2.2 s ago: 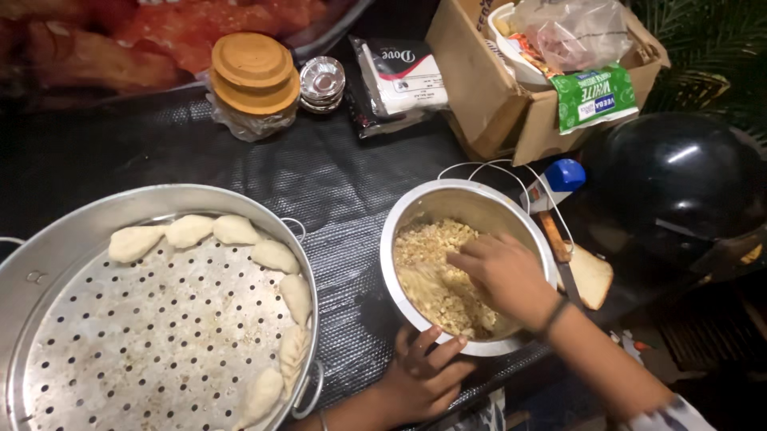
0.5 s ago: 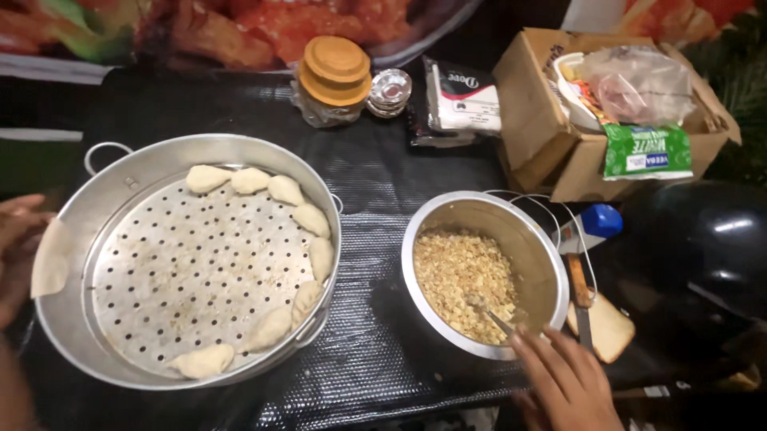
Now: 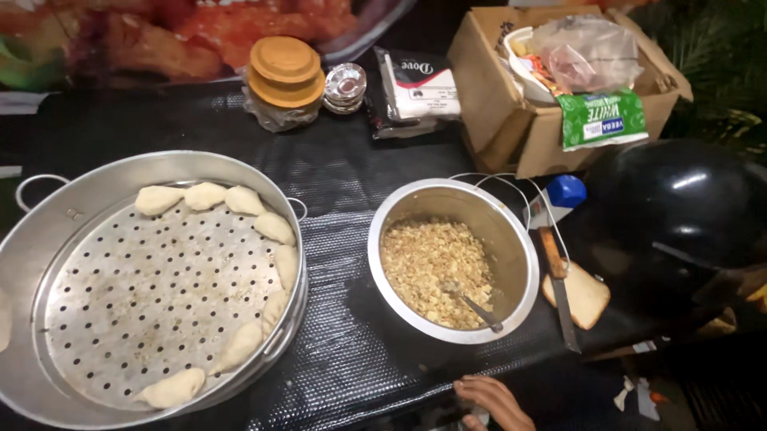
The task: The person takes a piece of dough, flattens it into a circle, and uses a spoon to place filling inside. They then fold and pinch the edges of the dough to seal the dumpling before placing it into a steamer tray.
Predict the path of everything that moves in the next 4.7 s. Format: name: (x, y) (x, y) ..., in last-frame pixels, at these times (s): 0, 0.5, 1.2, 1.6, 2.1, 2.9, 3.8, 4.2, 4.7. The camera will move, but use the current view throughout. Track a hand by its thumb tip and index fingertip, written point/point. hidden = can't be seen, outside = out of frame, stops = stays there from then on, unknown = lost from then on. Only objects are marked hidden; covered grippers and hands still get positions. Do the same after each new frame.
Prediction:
metal spoon: (472, 306) (472, 306) (472, 306) (472, 306) (472, 306) (445, 302) (460, 287) (491, 261) (467, 259)
round dough wrapper (dumpling): hidden hidden (436, 385) (449, 383) (394, 376) (370, 371) (347, 352) (397, 286) (442, 264)
right hand: (462, 414)/(463, 392) outside/(445, 417) (468, 402)/(460, 380) (440, 409)/(445, 389) (448, 389)/(459, 363) (469, 311)/(455, 297) (481, 287)/(471, 285) (520, 267)/(506, 269) (495, 289)/(487, 268)

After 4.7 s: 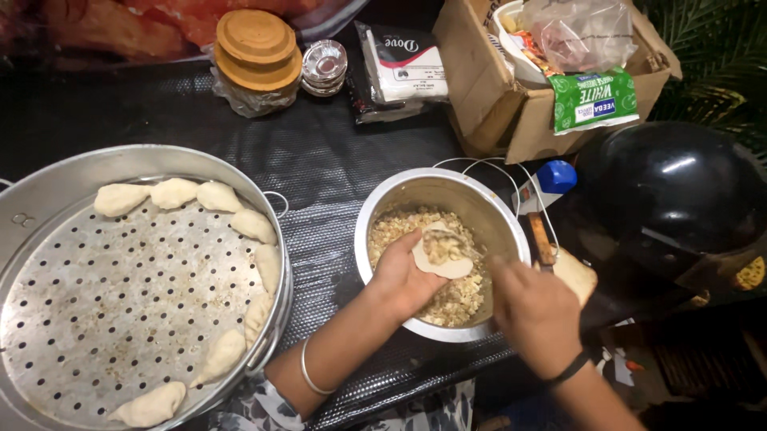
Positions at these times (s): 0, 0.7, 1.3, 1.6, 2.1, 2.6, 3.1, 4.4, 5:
metal spoon: (472, 249) (496, 254) (467, 255) (459, 250) (508, 250) (455, 289) stops
left hand: (419, 231)/(450, 229) (417, 227)/(449, 223) (416, 226)/(446, 221) (417, 228)/(447, 223) (413, 230)/(441, 224) (419, 235)/(453, 233) (427, 239)/(461, 244) (460, 255)/(467, 235) (463, 263)/(472, 250)
right hand: (501, 281)/(493, 259) (517, 294)/(516, 273) (495, 302)/(495, 284) (484, 300)/(485, 283) (535, 294)/(540, 281) (483, 283)/(486, 260) (476, 267)/(472, 245) (479, 269)/(477, 255) (478, 266)/(486, 250)

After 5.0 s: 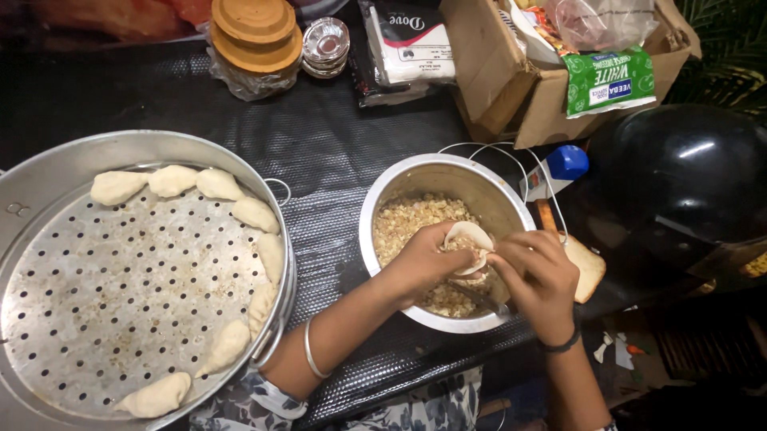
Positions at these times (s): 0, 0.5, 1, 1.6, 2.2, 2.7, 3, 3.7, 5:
round dough wrapper (dumpling): (466, 248) (467, 241) (467, 250) (471, 255) (471, 260) (470, 246) (472, 255) (473, 242) (429, 273)
left hand: (475, 255)/(484, 241) (471, 253)/(481, 237) (468, 256)/(482, 241) (469, 247)/(489, 241) (464, 260)/(488, 249) (459, 250)/(482, 232) (460, 257)/(490, 237) (460, 246)/(470, 211) (418, 192)/(478, 204)
right hand: (491, 258)/(500, 241) (490, 261)/(492, 250) (489, 263)/(491, 247) (493, 275)/(486, 256) (481, 270)/(487, 258) (476, 270)/(471, 248) (484, 266)/(480, 247) (479, 270)/(469, 249) (431, 278)/(433, 260)

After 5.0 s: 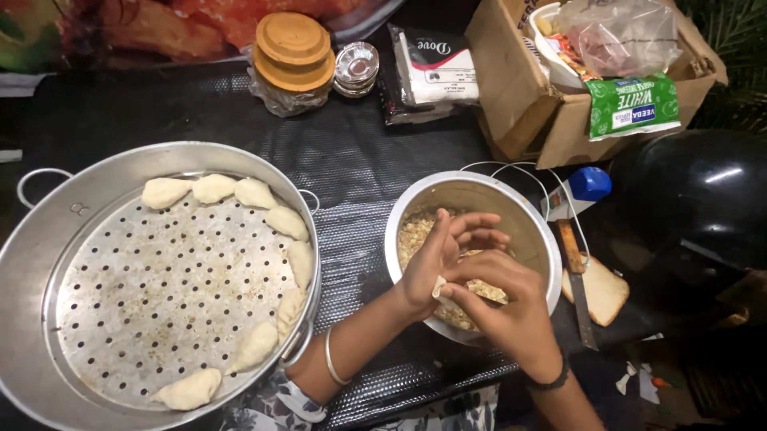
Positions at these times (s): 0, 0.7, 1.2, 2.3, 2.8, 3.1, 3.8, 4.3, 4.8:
round dough wrapper (dumpling): (446, 287) (443, 279) (444, 277) (455, 280) (458, 328) (465, 324) (280, 266) (89, 194) (125, 189)
left hand: (437, 209)/(495, 222) (421, 204)/(478, 226) (405, 204)/(460, 222) (411, 210)/(479, 209) (437, 273)/(466, 267) (466, 404)/(458, 327) (263, 294)/(268, 254) (96, 206)/(73, 197) (125, 197)/(106, 192)
right hand: (448, 292)/(451, 274) (445, 290)/(445, 275) (439, 298)/(437, 276) (453, 328)/(482, 283) (450, 335)/(480, 314) (459, 333)/(490, 322) (413, 331)/(432, 339) (439, 316)/(449, 299) (445, 324)/(448, 316)

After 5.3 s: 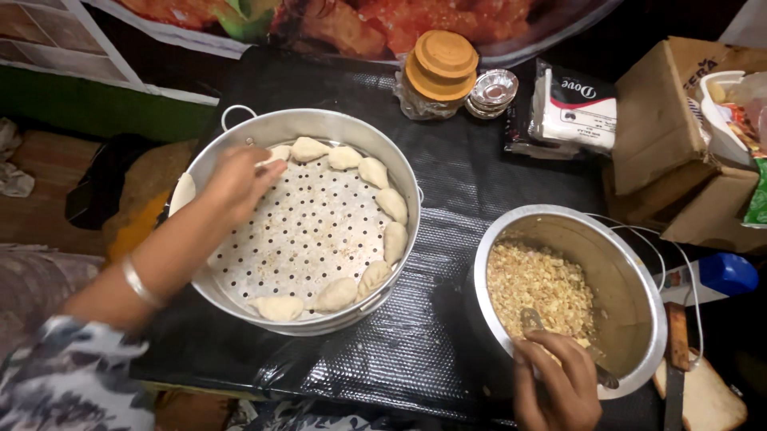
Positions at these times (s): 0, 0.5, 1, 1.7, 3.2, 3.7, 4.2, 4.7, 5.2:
metal spoon: (566, 347) (566, 347) (566, 347) hidden hidden hidden (579, 344) (607, 301) (596, 298)
round dough wrapper (dumpling): (182, 193) (182, 193) (146, 216) (559, 366) (556, 282) (547, 261) (535, 247) (558, 299) (553, 297)
left hand: (265, 151)/(268, 146) (147, 185)/(173, 177) (143, 193)/(147, 193) (554, 346)/(562, 337) (557, 270)/(567, 273) (545, 250)/(559, 255) (526, 233)/(543, 235) (536, 269)/(567, 279) (531, 266)/(564, 277)
right hand: (519, 352)/(523, 340) (511, 353)/(516, 346) (510, 361)/(513, 352) (577, 395)/(605, 357) (601, 351)/(585, 319) (585, 380)/(551, 350) (611, 360)/(588, 341) (645, 337)/(641, 307) (641, 352)/(635, 315)

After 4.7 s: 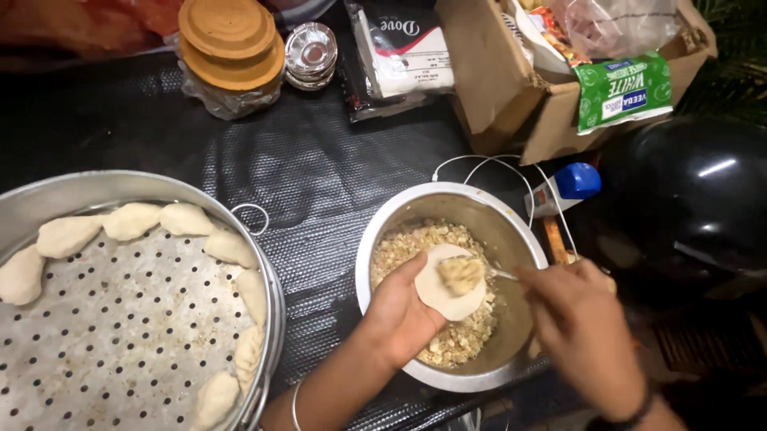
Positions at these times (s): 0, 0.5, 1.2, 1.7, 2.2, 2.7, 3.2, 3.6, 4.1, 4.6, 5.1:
metal spoon: (494, 273) (483, 290) (535, 334) hidden hidden hidden hidden hidden hidden hidden hidden
round dough wrapper (dumpling): (451, 283) (444, 284) (450, 312) (473, 338) (469, 340) (470, 333) (473, 328) (472, 320) (465, 319) (473, 328) (474, 326)
left hand: (421, 255)/(453, 252) (415, 256)/(450, 253) (424, 279)/(463, 277) (463, 324)/(483, 311) (471, 329)/(485, 314) (479, 326)/(488, 313) (484, 342)/(489, 311) (476, 332)/(481, 305) (475, 319)/(484, 299) (468, 320)/(493, 301) (466, 328)/(494, 303)
right hand: (534, 297)/(523, 269) (535, 328)/(522, 300) (500, 337)/(501, 299) (515, 338)/(516, 323) (512, 380)/(511, 358) (509, 353)/(517, 344) (513, 338)/(514, 327) (499, 345)/(506, 331) (498, 340)/(494, 328) (505, 343)/(502, 332) (494, 341)/(494, 331)

